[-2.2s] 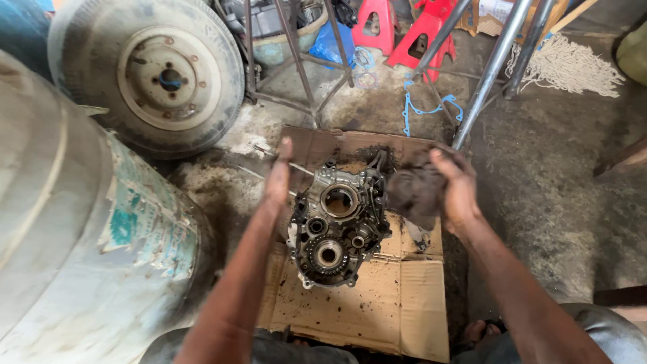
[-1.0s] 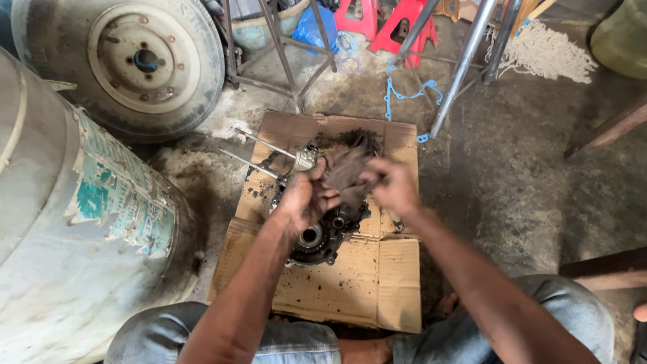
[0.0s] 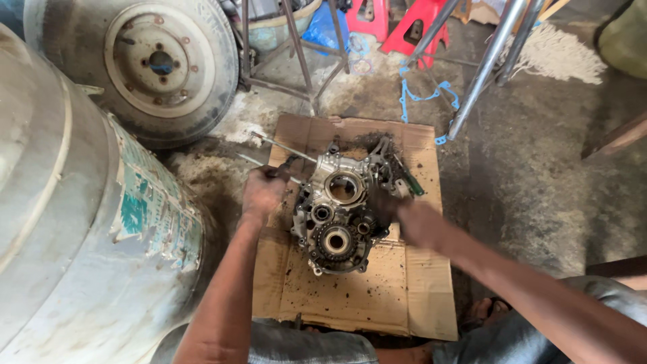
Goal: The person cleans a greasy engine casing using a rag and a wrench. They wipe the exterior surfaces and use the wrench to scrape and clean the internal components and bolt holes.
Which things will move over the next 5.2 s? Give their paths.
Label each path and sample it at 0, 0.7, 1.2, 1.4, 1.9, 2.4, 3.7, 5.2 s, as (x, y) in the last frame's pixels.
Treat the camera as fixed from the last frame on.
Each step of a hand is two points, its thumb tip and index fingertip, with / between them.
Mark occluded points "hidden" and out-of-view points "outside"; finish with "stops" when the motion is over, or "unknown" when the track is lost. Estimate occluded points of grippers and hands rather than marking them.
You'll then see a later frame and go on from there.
dark brown greasy rag: (382, 205) (343, 272) (383, 288) (351, 274) (354, 293) (378, 269) (266, 226) (342, 230)
left hand: (287, 171)/(280, 175) (283, 184)/(280, 179) (282, 189)/(276, 179) (283, 189)/(276, 178) (282, 192)/(282, 182) (294, 195)/(291, 186) (280, 196)/(276, 182) (293, 204)/(281, 196)
right hand: (416, 227)/(385, 208) (387, 260)/(362, 233) (411, 273)/(398, 246) (382, 266)/(370, 246) (383, 268)/(371, 242) (389, 244)/(379, 221) (329, 186)/(323, 169) (389, 230)/(378, 229)

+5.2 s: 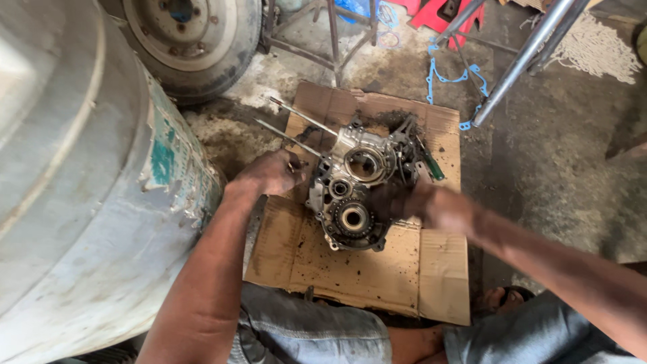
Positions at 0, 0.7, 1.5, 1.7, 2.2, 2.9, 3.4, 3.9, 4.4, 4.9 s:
dark brown greasy rag: (392, 201) (507, 201) (538, 190) stops
silver open-ended wrench: (430, 192) (430, 192) (445, 165) (421, 187) (432, 159) (421, 184) (447, 165) (446, 152) (428, 175) (426, 186)
left hand: (307, 180)/(295, 171) (301, 186)/(306, 171) (313, 184)/(316, 173) (322, 179)/(321, 170) (331, 181)/(325, 172) (395, 192)/(395, 182) (399, 193)/(390, 169) (396, 197)/(392, 164) (400, 193)/(392, 161) (402, 190)/(393, 163)
right hand: (404, 215)/(392, 214) (450, 204)/(444, 191) (460, 191)/(448, 180) (438, 207)/(426, 208) (452, 179)/(440, 172) (448, 207)/(445, 191) (451, 187)/(461, 181) (467, 174)/(456, 159) (464, 206)/(454, 176) (460, 207)/(442, 187)

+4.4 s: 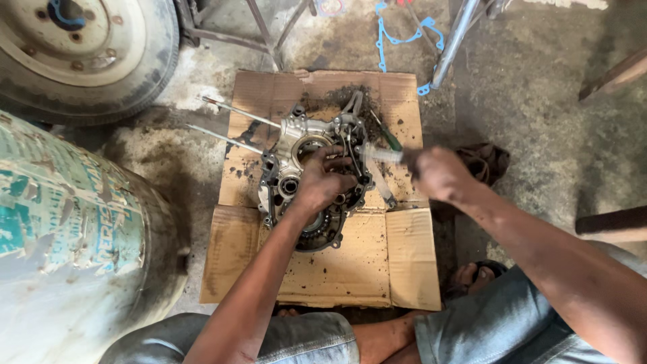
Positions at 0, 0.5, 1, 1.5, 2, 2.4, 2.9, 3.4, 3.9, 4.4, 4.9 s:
silver open-ended wrench: (387, 155) (386, 168) (397, 132) (386, 147) (386, 163) (383, 140) (383, 155) (408, 111) (391, 131) (379, 157) (405, 112)
left hand: (352, 182)/(341, 148) (354, 179)/(343, 149) (352, 176)/(344, 150) (354, 180)/(344, 150) (356, 175)/(343, 147) (354, 175)/(343, 149) (351, 169)/(340, 145) (347, 165)/(339, 147) (344, 163)/(340, 148) stops
right hand: (429, 183)/(415, 151) (423, 185)/(404, 165) (431, 163)/(415, 136) (419, 168)/(404, 151) (423, 177)/(407, 164) (419, 167)/(402, 148) (418, 175)/(404, 152) (419, 139)/(412, 131) (425, 162)/(412, 137) (408, 176)/(394, 161) (413, 139)/(410, 137)

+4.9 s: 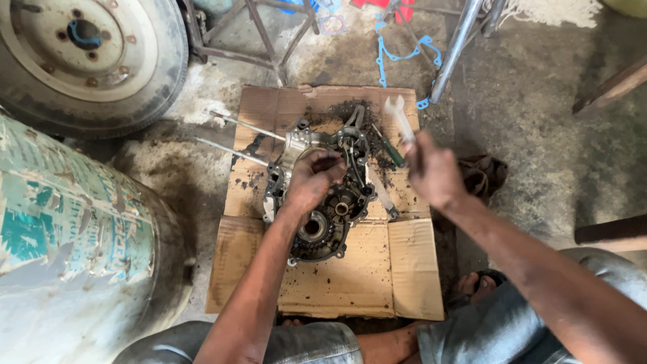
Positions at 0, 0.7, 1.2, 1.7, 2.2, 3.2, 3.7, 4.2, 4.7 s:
silver open-ended wrench: (402, 121) (376, 168) (393, 126) (388, 134) (382, 168) (388, 132) (383, 150) (381, 162) (401, 124)
right hand: (411, 147)/(408, 146) (395, 178)/(395, 175) (402, 153)/(400, 149) (407, 158)/(408, 165) (399, 184)/(395, 178) (404, 158)/(399, 151) (407, 180)/(396, 156) (410, 183)/(404, 175) (424, 159)/(414, 143)

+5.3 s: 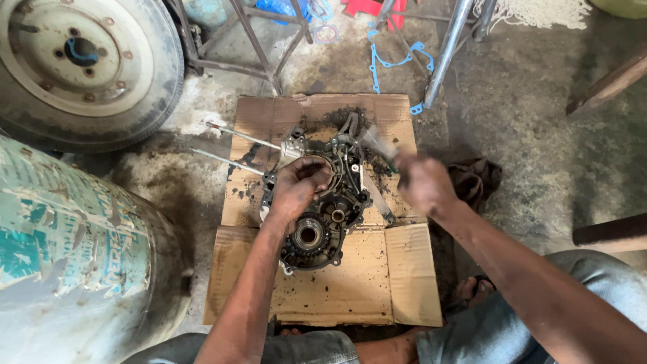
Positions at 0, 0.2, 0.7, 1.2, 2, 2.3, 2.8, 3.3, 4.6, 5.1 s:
metal engine casing with two long studs: (313, 202) (315, 200) (314, 198) (313, 201) (312, 203) (314, 203) (312, 203) (341, 197) (316, 190) (283, 196)
silver open-ended wrench: (383, 147) (391, 135) (381, 153) (380, 159) (389, 131) (394, 131) (386, 146) (395, 144) (404, 143) (370, 174)
left hand: (328, 173)/(327, 165) (328, 174)/(326, 166) (328, 171)/(327, 162) (327, 171)/(328, 162) (318, 174)/(314, 165) (238, 165)/(223, 186) (252, 150)/(250, 158) (317, 114)/(314, 118) (252, 199)/(254, 208) (273, 193)/(261, 175)
right hand: (407, 177)/(395, 161) (416, 162)/(401, 148) (415, 176)/(405, 156) (406, 187)/(397, 173) (419, 169)/(410, 152) (419, 156)/(413, 143) (414, 162)/(402, 151) (415, 154)/(413, 145) (425, 151)/(426, 144) (389, 187)/(390, 185)

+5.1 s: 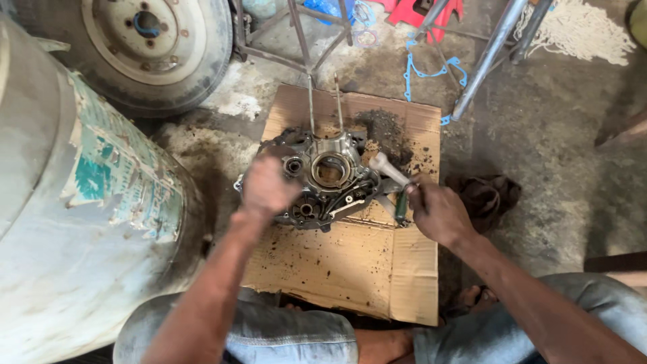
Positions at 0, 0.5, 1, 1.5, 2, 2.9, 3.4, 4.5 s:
silver open-ended wrench: (394, 173) (381, 199) (378, 178) (371, 196) (377, 190) (417, 154) (394, 184) (400, 178)
left hand: (301, 176)/(292, 159) (358, 208)/(346, 177) (330, 215)/(342, 178) (332, 212)/(343, 181) (325, 208)/(343, 178) (360, 205)/(359, 188) (363, 200)/(358, 183) (359, 200)/(353, 185)
right hand: (411, 187)/(411, 186) (396, 213)/(396, 208) (393, 189)/(392, 186) (403, 208)/(384, 194) (408, 192)/(390, 180) (430, 176)/(427, 177) (430, 208)/(417, 198) (427, 198)/(413, 184)

